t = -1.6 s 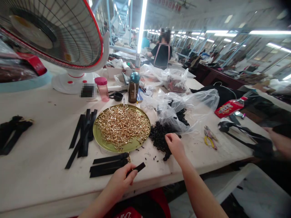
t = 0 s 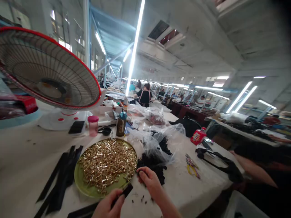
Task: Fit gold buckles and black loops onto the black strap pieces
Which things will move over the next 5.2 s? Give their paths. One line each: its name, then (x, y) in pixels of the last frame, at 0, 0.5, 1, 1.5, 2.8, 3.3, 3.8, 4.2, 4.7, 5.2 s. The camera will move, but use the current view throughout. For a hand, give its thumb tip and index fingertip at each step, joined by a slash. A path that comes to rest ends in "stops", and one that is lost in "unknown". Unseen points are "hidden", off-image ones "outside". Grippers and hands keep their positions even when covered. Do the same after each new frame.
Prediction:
black strap piece: (124, 193) (116, 212) outside (115, 214) hidden outside outside outside outside outside
small black loop: (138, 174) (128, 203) (126, 209) (124, 209) hidden hidden hidden hidden hidden hidden
left hand: (124, 192)/(125, 196) (116, 217)/outside outside (117, 216)/outside unknown
right hand: (141, 170)/(138, 171) (133, 207)/(132, 197) (129, 210)/(129, 206) (126, 205)/(124, 203) unknown

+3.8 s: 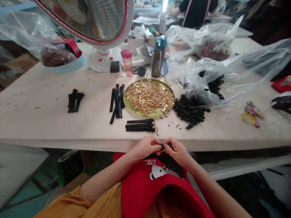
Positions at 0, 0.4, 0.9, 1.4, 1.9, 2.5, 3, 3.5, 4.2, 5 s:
black strap piece: (162, 148) (160, 157) (161, 158) (162, 159) (159, 158) (159, 162) (159, 157) (156, 155) (153, 151) (134, 131)
gold buckle: (173, 147) (173, 155) (174, 158) (174, 158) (171, 160) (171, 162) (170, 158) (167, 155) (163, 152) hidden
left hand: (163, 148)/(162, 147) (158, 158)/(162, 158) (159, 159)/(156, 167) (161, 161)/(157, 166) (159, 165)/(155, 169) (160, 163)/(156, 171) (160, 162)/(157, 166) (155, 160)/(151, 166) (155, 156)/(152, 160) (124, 109)/(122, 110)
right hand: (164, 145)/(164, 146) (163, 155)/(164, 156) (164, 157)/(164, 158) (165, 157)/(164, 157) (163, 156)/(160, 154) (163, 160)/(158, 157) (162, 154)/(160, 151) (158, 152)/(156, 149) (156, 147)/(153, 144) (145, 121)/(148, 118)

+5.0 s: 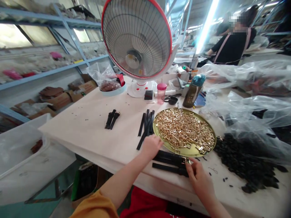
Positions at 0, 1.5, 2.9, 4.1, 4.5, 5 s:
black strap piece: (143, 137) (192, 191) outside (199, 202) (197, 205) (195, 191)
small black loop: hidden hidden (210, 215) (211, 208) (212, 211) (205, 194)
left hand: (163, 142)/(159, 141) (206, 183)/(210, 176) outside (207, 211)/(205, 215) (205, 217)/outside (194, 193)/(191, 201)
right hand: (187, 163)/(188, 158) (237, 159)/(241, 162) outside/(209, 210) (214, 209)/(208, 200) (216, 212)/(211, 206) (215, 193)/(204, 192)

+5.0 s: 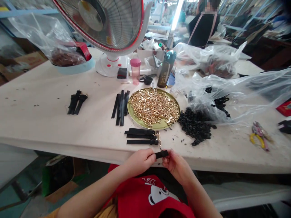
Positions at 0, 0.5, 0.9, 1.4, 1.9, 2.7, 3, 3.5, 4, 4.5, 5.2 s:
black strap piece: (159, 155) (165, 164) (161, 159) (146, 133) (140, 130) (147, 145) (151, 143) (153, 147) (158, 160) stops
gold buckle: hidden hidden hidden hidden hidden (154, 146) (157, 144) (158, 146) (164, 155) (163, 158) (165, 156)
small black loop: (163, 154) (164, 164) (159, 160) hidden hidden hidden hidden hidden hidden hidden hidden
left hand: (154, 156)/(153, 162) (161, 166)/(161, 173) (162, 164)/(162, 150) (146, 131)/(144, 138) (147, 131)/(146, 130) (154, 149)/(154, 151) (156, 148)/(155, 150) (161, 150)/(157, 154) (157, 163)/(159, 165) (157, 165)/(159, 164) (158, 165)/(156, 170)
right hand: (170, 151)/(164, 152) (165, 165)/(166, 165) (163, 160)/(161, 160) (161, 121)/(161, 122) (160, 127)/(158, 128) (155, 148)/(155, 142) (158, 147)/(157, 141) (158, 152)/(157, 147) (168, 156)/(168, 150) (166, 162)/(164, 154) (167, 155)/(167, 153)

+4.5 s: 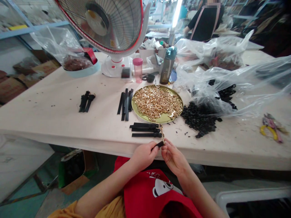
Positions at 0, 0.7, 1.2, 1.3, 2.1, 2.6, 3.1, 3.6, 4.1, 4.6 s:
black strap piece: (159, 145) (160, 145) (163, 148) (162, 148) (168, 144) (163, 129) (165, 127) (161, 138) (162, 146) (165, 146)
gold buckle: (164, 142) (165, 141) (159, 151) (159, 151) (163, 147) hidden hidden hidden hidden hidden
small black loop: hidden hidden hidden hidden hidden hidden (186, 115) (168, 136) (167, 146) (167, 145)
left hand: (158, 148)/(160, 148) (159, 149)/(158, 154) (160, 152)/(158, 156) (160, 152)/(158, 156) (165, 149)/(159, 155) (164, 132)/(163, 135) (166, 128)/(165, 132) (162, 140)/(163, 141) (161, 149)/(164, 149) (164, 148)/(168, 152)
right hand: (166, 144)/(165, 140) (167, 139)/(167, 139) (165, 146)/(162, 150) (165, 145)/(163, 150) (165, 147)/(167, 150) (190, 120)/(190, 120) (186, 114)/(187, 117) (171, 136)/(169, 132) (168, 146)/(163, 139) (170, 142)/(164, 138)

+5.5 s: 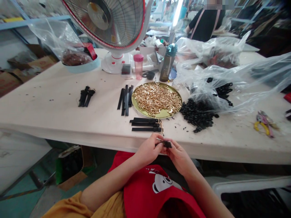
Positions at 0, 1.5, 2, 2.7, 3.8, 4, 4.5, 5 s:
black strap piece: (165, 144) (159, 154) (160, 169) (159, 170) (159, 181) (159, 181) (156, 175) (155, 171)
left hand: (162, 144)/(163, 140) (160, 156)/(158, 159) (159, 169)/(159, 171) (159, 170)/(158, 175) (158, 182)/(156, 186) (160, 184)/(157, 186) (157, 183)/(155, 182) (154, 171)/(152, 176)
right hand: (168, 143)/(163, 141) (162, 153)/(162, 151) (162, 169)/(160, 170) (163, 168)/(163, 169) (162, 179)/(159, 176) (162, 179)/(159, 176) (159, 174)/(155, 172) (157, 168)/(153, 166)

